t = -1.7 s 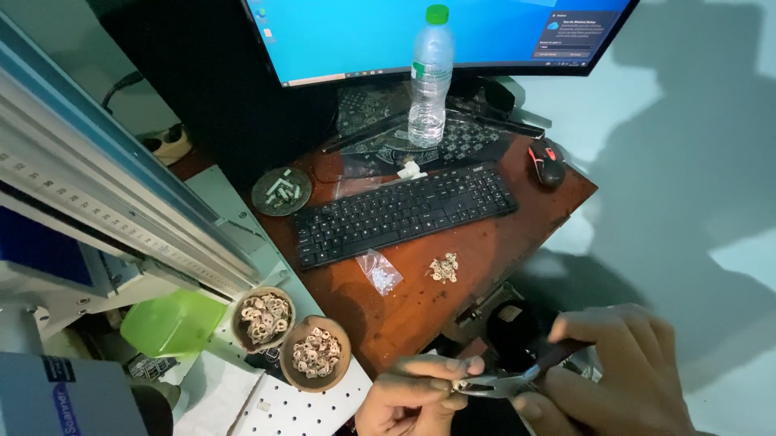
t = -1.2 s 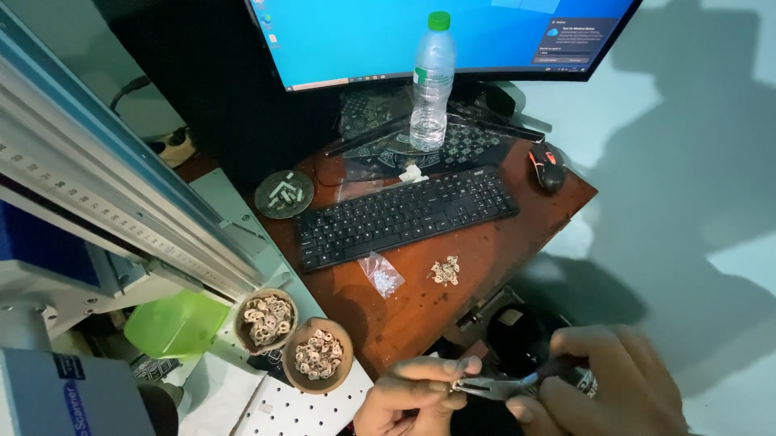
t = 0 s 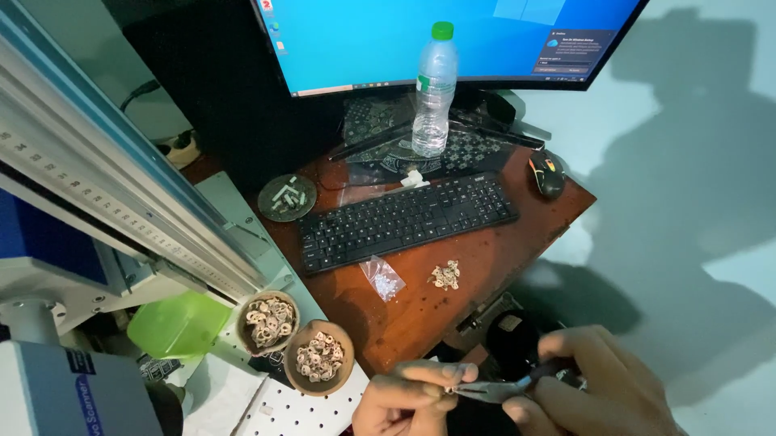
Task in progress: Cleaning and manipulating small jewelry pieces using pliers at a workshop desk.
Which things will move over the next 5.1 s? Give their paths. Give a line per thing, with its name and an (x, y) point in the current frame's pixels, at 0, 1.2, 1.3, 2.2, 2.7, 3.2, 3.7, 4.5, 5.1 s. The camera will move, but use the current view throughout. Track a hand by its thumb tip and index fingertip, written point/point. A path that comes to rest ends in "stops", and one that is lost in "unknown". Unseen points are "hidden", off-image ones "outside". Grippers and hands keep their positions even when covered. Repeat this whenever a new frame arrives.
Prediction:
red-handled needle-nose pliers: (525, 385) (544, 349) (554, 344) (500, 332) (507, 372) (514, 384) (518, 388) (514, 392) (508, 389)
small triangular rose-gold jewelry piece: (451, 389) (480, 371) (485, 361) (456, 327) (450, 362) (457, 379) (461, 386) stops
left hand: (441, 387)/(428, 399) (470, 375)/(464, 361) (480, 367)/(474, 362) (450, 335)/(448, 339) (441, 360)/(447, 365) (450, 390)/(462, 371) (466, 376)/(465, 375) (451, 387)/(470, 377) (452, 377)/(465, 380)
right hand: (513, 380)/(545, 407) (490, 374)/(514, 386) (496, 362)/(502, 359) (518, 353)/(494, 367) (506, 382)/(519, 401) (513, 391)/(526, 402) (526, 392)/(532, 356) (506, 393)/(527, 418) (504, 395)/(533, 411)

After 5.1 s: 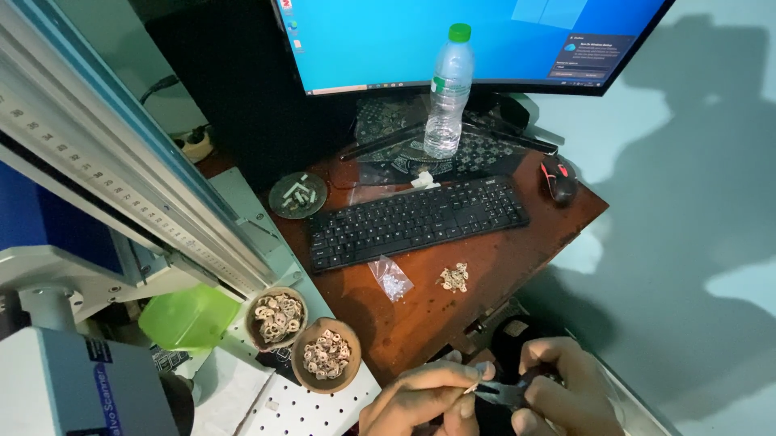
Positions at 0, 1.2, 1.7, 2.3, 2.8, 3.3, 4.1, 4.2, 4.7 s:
red-handled needle-nose pliers: (519, 395) (514, 396) (520, 353) (490, 359) (503, 375) (552, 344) (562, 396) (561, 398) (562, 407)
small triangular rose-gold jewelry piece: (470, 389) (472, 393) (446, 325) (452, 330) (459, 335) (479, 360) (495, 401) stops
left hand: (465, 379)/(478, 383) (470, 390)/(476, 383) (440, 327)/(456, 326) (451, 341)/(452, 341) (457, 344)/(459, 338) (472, 356)/(479, 361) (488, 387)/(483, 402) (487, 385)/(480, 404) (485, 381)/(485, 397)
right hand: (515, 400)/(544, 418) (510, 403)/(519, 402) (532, 378)/(518, 381) (492, 381)/(492, 376) (503, 379)/(497, 390) (508, 387)/(531, 375) (492, 393)/(542, 425) (493, 394)/(537, 419) (495, 395)/(546, 418)

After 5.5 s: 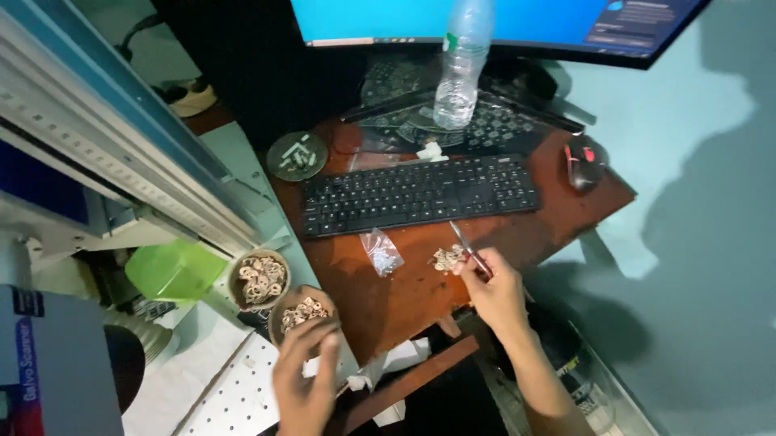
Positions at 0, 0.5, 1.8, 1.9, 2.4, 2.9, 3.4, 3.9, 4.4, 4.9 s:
red-handled needle-nose pliers: (473, 254) (480, 233) (395, 278) (394, 276) (402, 268) (404, 269) (462, 266) (436, 291) (450, 291) (461, 299)
small rose-gold jewelry piece: hidden hidden hidden hidden hidden (364, 313) (403, 269) (404, 293) (412, 298) (419, 306)
left hand: (335, 336)/(341, 325) (306, 334)/(305, 319) (298, 322)/(308, 307) (297, 324)/(307, 308) (297, 323)/(300, 309) (359, 322)/(365, 307) (414, 287)/(408, 267) (399, 299)/(388, 270) (406, 306)/(410, 284) (407, 310)/(407, 313)
right hand: (464, 264)/(469, 267) (482, 247)/(471, 258) (395, 282)/(400, 264) (396, 281)/(402, 275) (399, 277)/(409, 280) (394, 283)/(402, 283) (428, 277)/(429, 267) (410, 301)/(409, 298) (416, 307)/(416, 309) (428, 314)/(429, 311)

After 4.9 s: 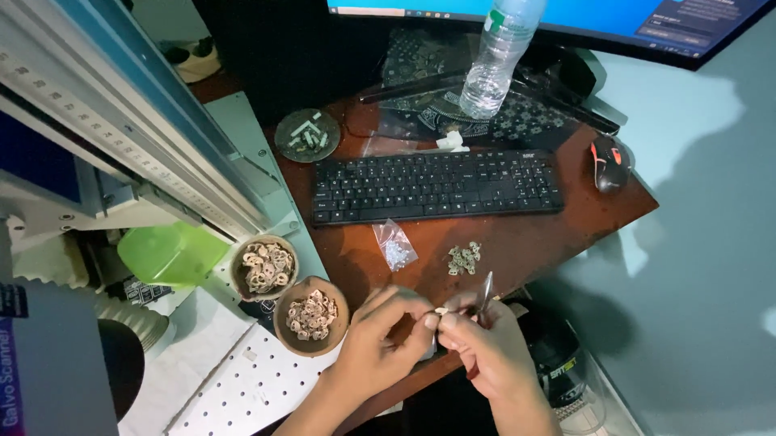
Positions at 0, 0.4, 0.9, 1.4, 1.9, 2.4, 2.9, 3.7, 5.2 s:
red-handled needle-nose pliers: (483, 305) (488, 323) (506, 357) (514, 384) (516, 386) (519, 389) (514, 366) (517, 324) (539, 374)
small rose-gold jewelry piece: (440, 311) (440, 325) (438, 334) (444, 343) (444, 347) (445, 351) (436, 347) (462, 339) (472, 367)
left hand: (432, 318)/(430, 320) (435, 328)/(435, 325) (430, 338)/(432, 337) (436, 353)/(440, 345) (437, 352)/(438, 345) (437, 349)/(438, 352) (427, 343)/(431, 361) (457, 341)/(444, 357) (470, 372)/(462, 369)
right hand: (446, 319)/(447, 315) (446, 331)/(443, 328) (453, 346)/(464, 331) (457, 345)/(460, 350) (462, 348)/(475, 341) (454, 358)/(463, 349) (446, 356)/(468, 330) (480, 336)/(473, 306) (531, 377)/(562, 402)

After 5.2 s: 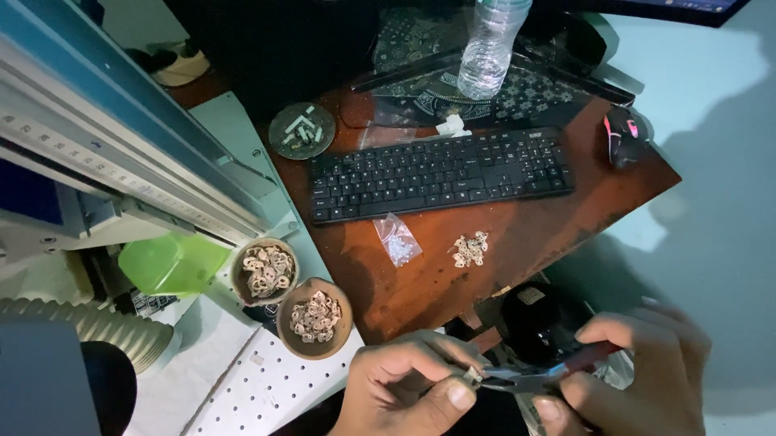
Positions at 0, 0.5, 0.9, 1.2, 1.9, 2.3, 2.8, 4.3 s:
red-handled needle-nose pliers: (548, 378) (546, 380) (544, 385) (545, 388) (550, 392) (555, 399) (545, 392) (535, 402)
small rose-gold jewelry piece: (472, 378) (470, 376) (468, 379) (467, 381) (472, 390) (477, 400) (473, 405) (463, 411)
left hand: (470, 384)/(461, 381) (469, 380)/(464, 382) (467, 383)/(459, 383) (467, 385)/(457, 387) (473, 389)/(467, 387) (475, 392)/(476, 396) (464, 382)/(476, 393) (464, 387)/(461, 405)
right hand: (539, 383)/(574, 407) (534, 382)/(568, 403) (536, 383)/(565, 408) (535, 388)/(570, 410) (539, 390)/(573, 410) (542, 398)/(573, 397) (554, 402)/(581, 396) (531, 409)/(563, 411)

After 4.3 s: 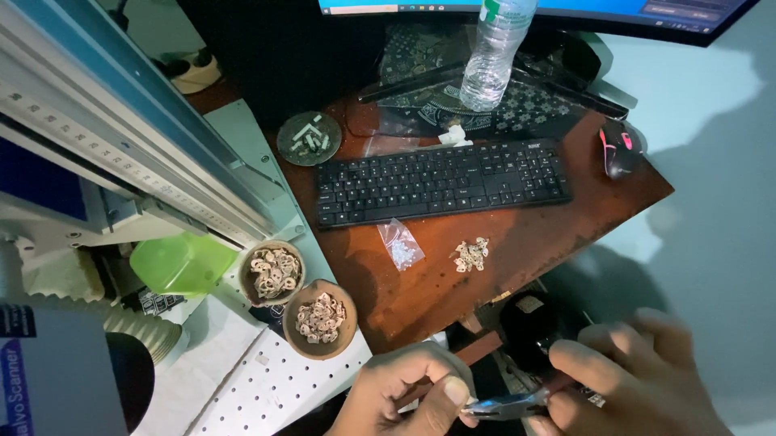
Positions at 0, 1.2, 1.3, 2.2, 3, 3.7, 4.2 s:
red-handled needle-nose pliers: (537, 401) (558, 382) (575, 375) (559, 383) (521, 361) (528, 408) (493, 364)
small rose-gold jewelry piece: (469, 405) (477, 392) (474, 396) (484, 405) (464, 352) (463, 354) (455, 336)
left hand: (470, 382)/(468, 399) (472, 373)/(478, 388) (468, 372)/(469, 396) (468, 380)/(470, 408) (459, 352)/(466, 347) (457, 353)/(462, 348) (450, 343)/(456, 343)
right hand: (534, 407)/(564, 409) (519, 407)/(536, 398) (508, 411)/(570, 434) (492, 412)/(549, 432) (529, 376)/(498, 379) (513, 385)/(496, 386) (508, 382)/(490, 366)

